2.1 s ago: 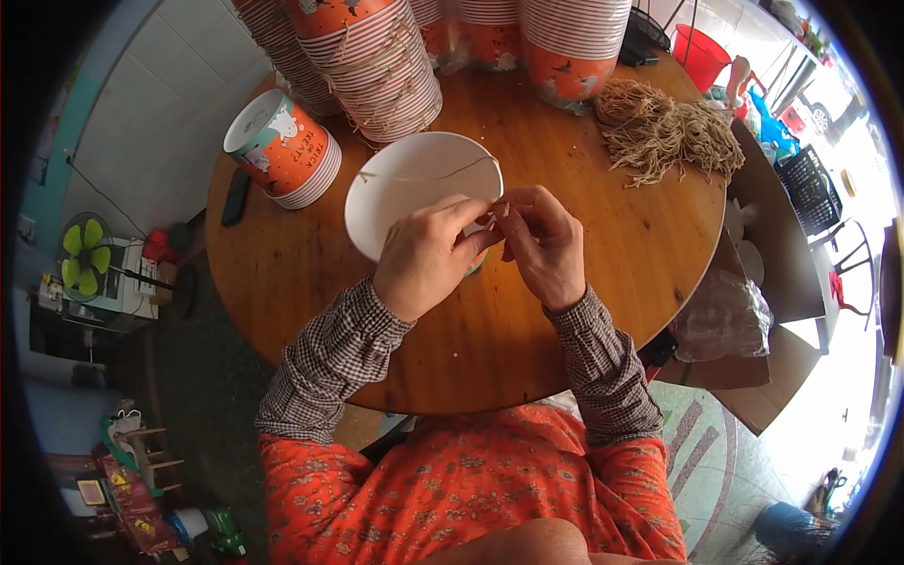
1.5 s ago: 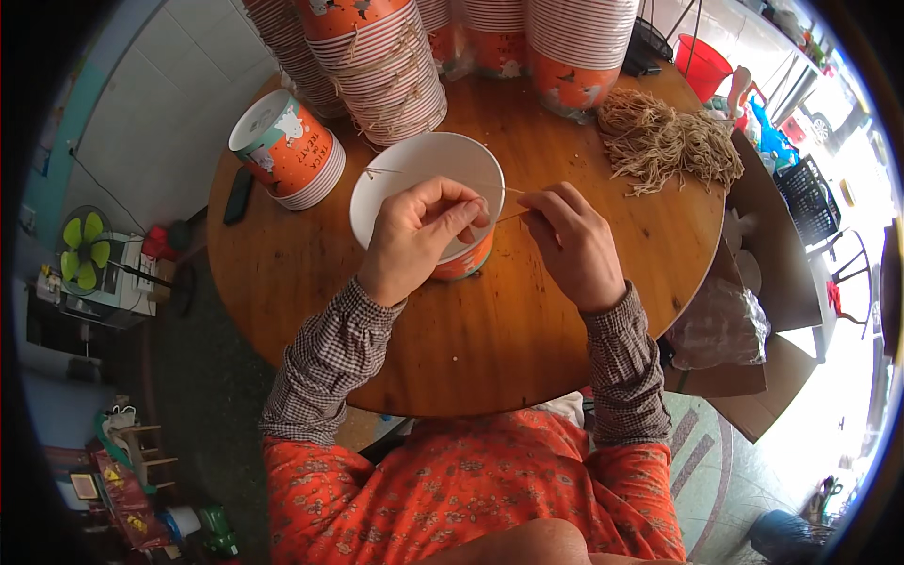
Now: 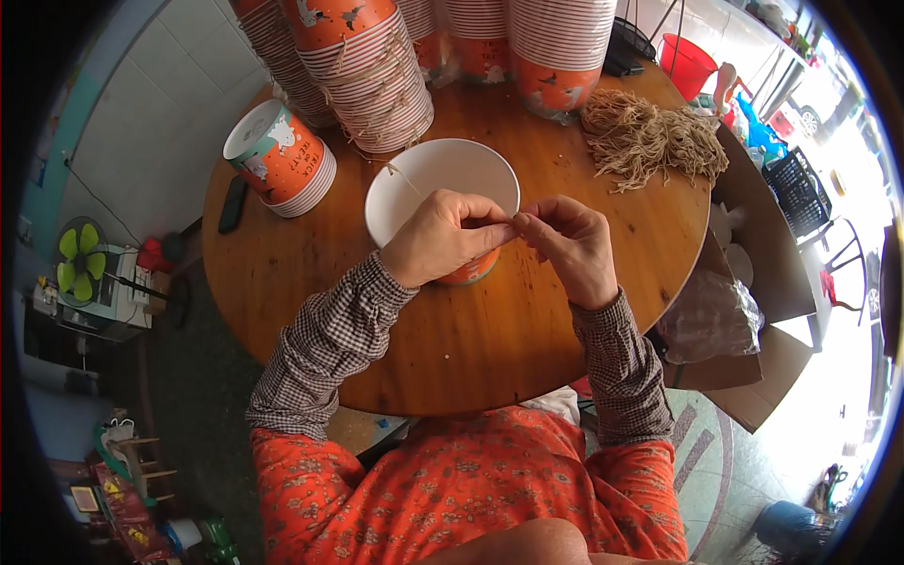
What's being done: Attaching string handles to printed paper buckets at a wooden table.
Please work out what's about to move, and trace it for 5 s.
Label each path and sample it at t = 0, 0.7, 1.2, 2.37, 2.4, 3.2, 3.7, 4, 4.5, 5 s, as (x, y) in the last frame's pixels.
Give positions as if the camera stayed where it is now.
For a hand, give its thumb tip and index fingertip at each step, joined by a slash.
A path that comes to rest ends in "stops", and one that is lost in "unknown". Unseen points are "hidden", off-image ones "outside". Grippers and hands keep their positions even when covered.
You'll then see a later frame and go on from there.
left hand: (513, 231)/(513, 230) (510, 224)/(512, 223) (495, 213)/(505, 215) (494, 219)/(499, 207) (495, 220)/(500, 205) (491, 221)/(490, 211) (487, 216)/(491, 213) (483, 217)/(494, 220) (481, 211)/(493, 219) (486, 217)/(495, 220)
right hand: (523, 217)/(519, 218) (512, 215)/(512, 211) (504, 219)/(507, 210) (507, 224)/(510, 218) (507, 224)/(511, 216) (509, 225)/(514, 217) (510, 222)/(511, 212) (505, 221)/(510, 212) (497, 231)/(501, 214) (506, 217)/(503, 210)

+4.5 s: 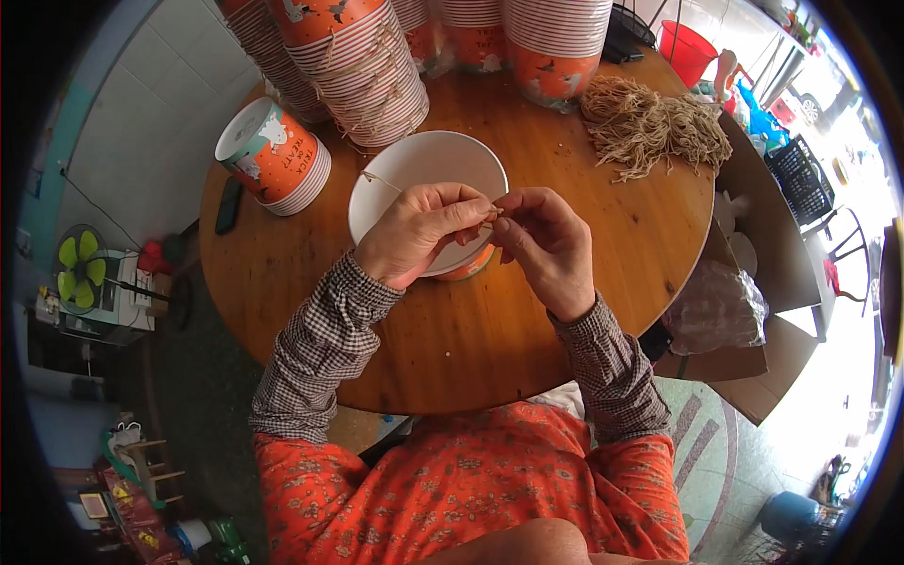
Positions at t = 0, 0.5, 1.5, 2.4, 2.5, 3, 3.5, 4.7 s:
orange printed paper bucket: (429, 202) (438, 207) (437, 210) (435, 209) (428, 207) (438, 234) (441, 247) (420, 202)
tan twine string: (400, 189) (410, 180) (417, 186) (453, 207) (454, 211) (460, 205) (446, 216) (406, 266)
left hand: (479, 204)/(492, 212) (484, 210)/(494, 214) (487, 219)/(490, 217) (474, 235)/(484, 230) (481, 246)/(478, 239) (457, 258)/(459, 241) (434, 289)/(430, 277) (396, 257)/(391, 252)
right hand: (496, 225)/(500, 207) (505, 210)/(502, 202) (510, 212)/(507, 212) (507, 200)/(507, 198) (500, 201)/(502, 201) (489, 247)/(484, 227) (450, 291)/(424, 265) (542, 230)/(529, 207)

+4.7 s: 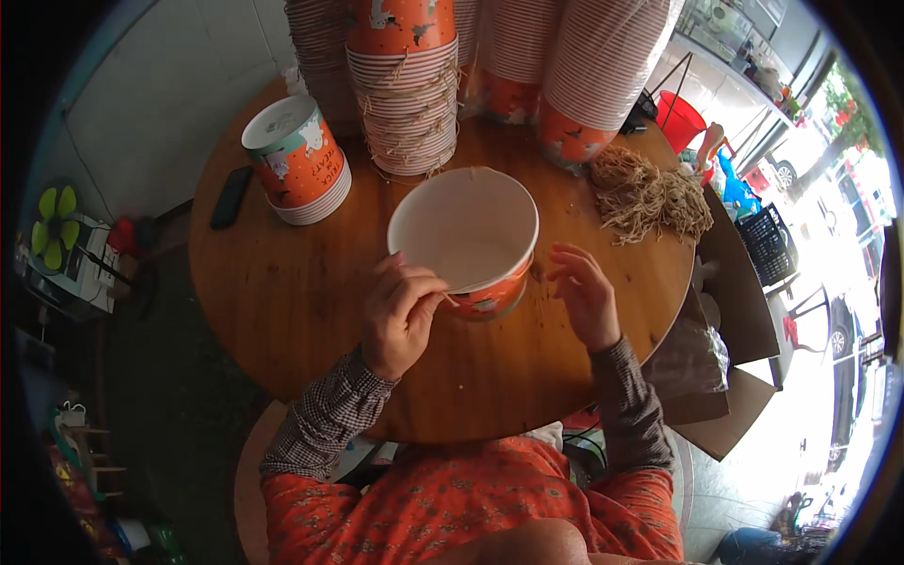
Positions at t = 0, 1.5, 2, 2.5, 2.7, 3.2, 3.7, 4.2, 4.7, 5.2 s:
orange printed paper bucket: (466, 242) (400, 5) (402, 16) stops
orange printed paper bucket: (294, 154) (294, 154) (294, 154) (299, 154) (313, 152) (306, 141) (372, 185) (463, 239) (441, 235) (423, 204)
left hand: (440, 290)/(439, 285) (476, 318)/(484, 294) (429, 267)/(427, 242) (347, 235)/(321, 204) (355, 234)/(336, 208) (353, 233)/(340, 212) (352, 229)/(332, 204) (368, 257)/(343, 220) (389, 271)/(374, 238) (395, 259)/(386, 244)
right hand: (560, 282)/(554, 260) outside (299, 137)/(292, 121) (298, 141)/(298, 133) (308, 143)/(304, 135) (287, 117)/(291, 109) (470, 137)/(463, 144) (541, 221)/(539, 218) (608, 226)/(607, 218) (612, 219)/(612, 219)

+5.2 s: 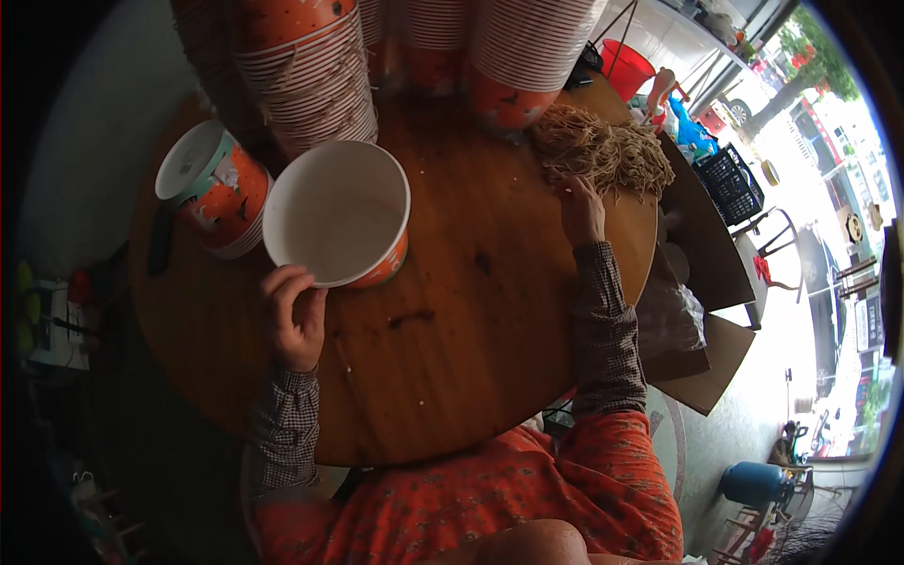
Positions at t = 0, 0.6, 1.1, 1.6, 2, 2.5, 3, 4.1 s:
orange printed paper bucket: (340, 216) (345, 221) (345, 221) (345, 221) (345, 221) (345, 221) (345, 216) (367, 215)
tan twine string: hidden (473, 265) (425, 314) (427, 318) (445, 296) (457, 280) (447, 285) (446, 296)
left hand: (321, 286)/(306, 274) (408, 318)/(398, 298) (382, 300)/(385, 297) (388, 303)/(395, 322) (391, 311)/(386, 311) (385, 307)/(383, 302) (403, 245)/(385, 209) (397, 258)/(392, 229)
right hand: (561, 187)/(561, 186) (417, 303)/(416, 301) (413, 295)/(409, 288) (415, 306)/(417, 302) (412, 309)/(414, 298) (415, 309)/(414, 303) (453, 228)/(454, 234) (434, 253)/(428, 241)

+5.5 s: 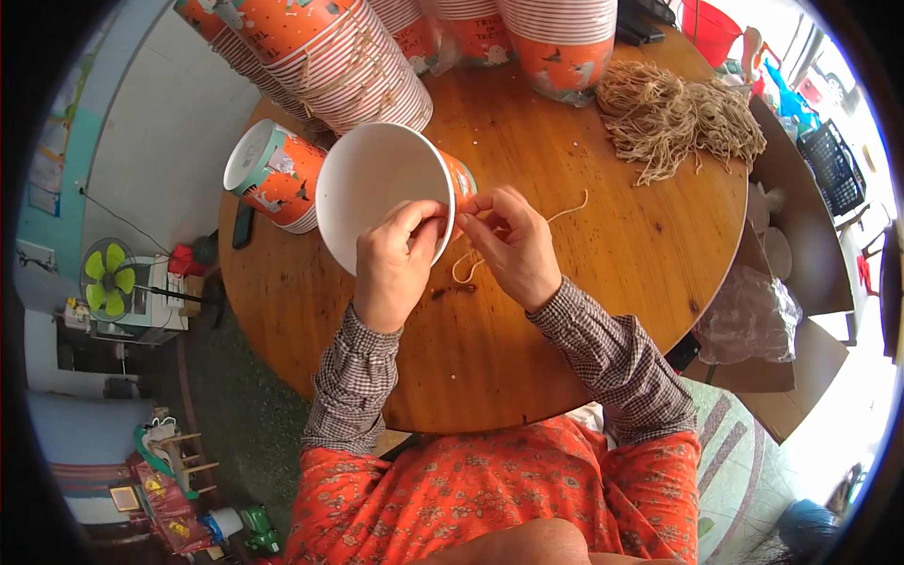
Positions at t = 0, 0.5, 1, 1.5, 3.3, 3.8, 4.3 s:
orange printed paper bucket: (393, 198) (425, 164) (439, 170) (437, 169) (445, 168) stops
tan twine string: (476, 264) (476, 252) (482, 252) (473, 226) (484, 249) (475, 230) (487, 241)
left hand: (437, 219)/(440, 212) (461, 215)/(468, 200) (468, 218)/(466, 196) (440, 191)/(445, 187) (463, 219)/(464, 208) (463, 218)/(465, 201) (469, 227)/(472, 195)
right hand: (465, 222)/(470, 215) (472, 228)/(470, 209) (482, 208)/(478, 202) (488, 225)/(493, 204) (486, 249)/(482, 239) (482, 257)/(474, 242) (486, 226)/(484, 219)

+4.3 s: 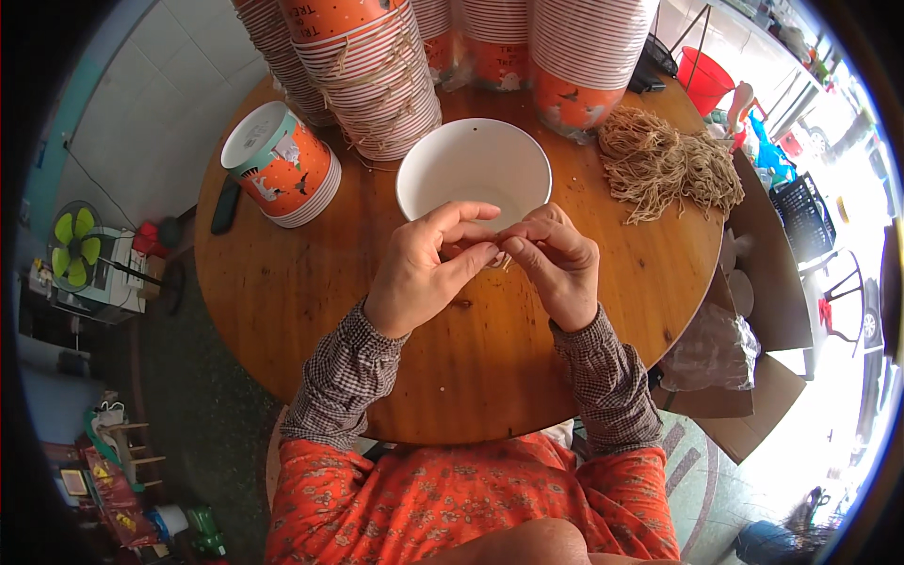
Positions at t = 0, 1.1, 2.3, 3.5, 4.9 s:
orange printed paper bucket: (473, 185) (473, 188) (470, 186) (465, 188) (465, 202)
tan twine string: (504, 260) (504, 268) (498, 260) (503, 268) (496, 239)
left hand: (488, 245)/(493, 215) (481, 234)/(479, 204) (484, 240)/(484, 227) (489, 247)/(492, 244) (474, 228)/(482, 229)

